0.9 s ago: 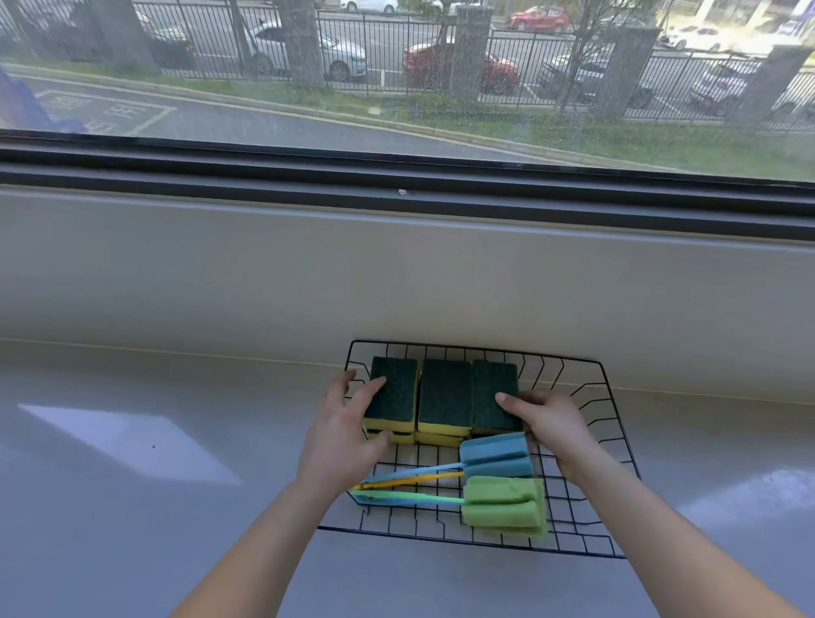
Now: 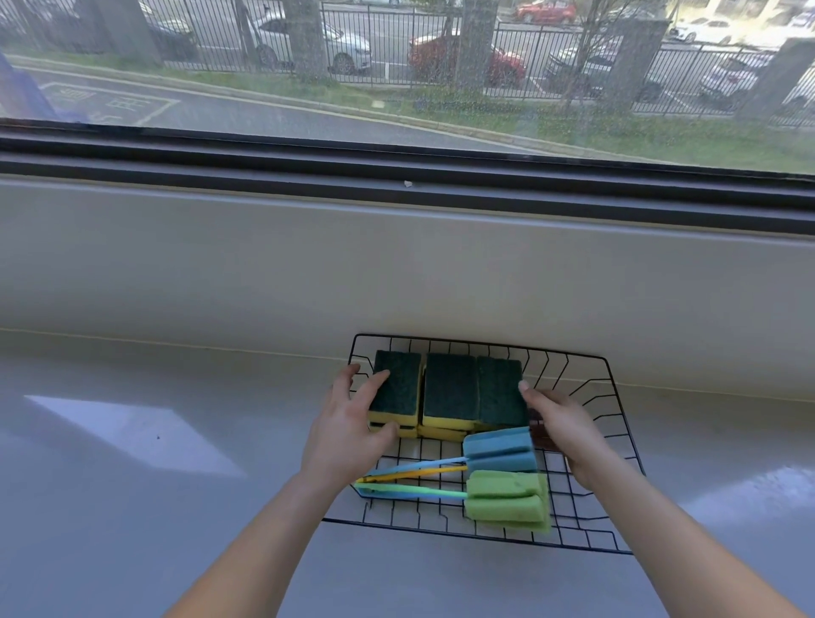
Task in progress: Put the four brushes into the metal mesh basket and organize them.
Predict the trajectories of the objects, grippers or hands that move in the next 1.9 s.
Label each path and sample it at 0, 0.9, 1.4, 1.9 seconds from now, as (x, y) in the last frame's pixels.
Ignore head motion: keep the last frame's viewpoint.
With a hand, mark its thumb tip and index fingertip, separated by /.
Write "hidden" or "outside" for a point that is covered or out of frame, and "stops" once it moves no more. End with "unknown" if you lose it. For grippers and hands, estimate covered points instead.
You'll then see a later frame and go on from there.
left hand: (392, 421)/(383, 367) (382, 423)/(368, 364) (378, 396)/(361, 358) (486, 503)/(467, 436)
right hand: (519, 382)/(517, 393) (517, 376)/(517, 380) (565, 389)/(564, 399) (555, 434)/(532, 460)

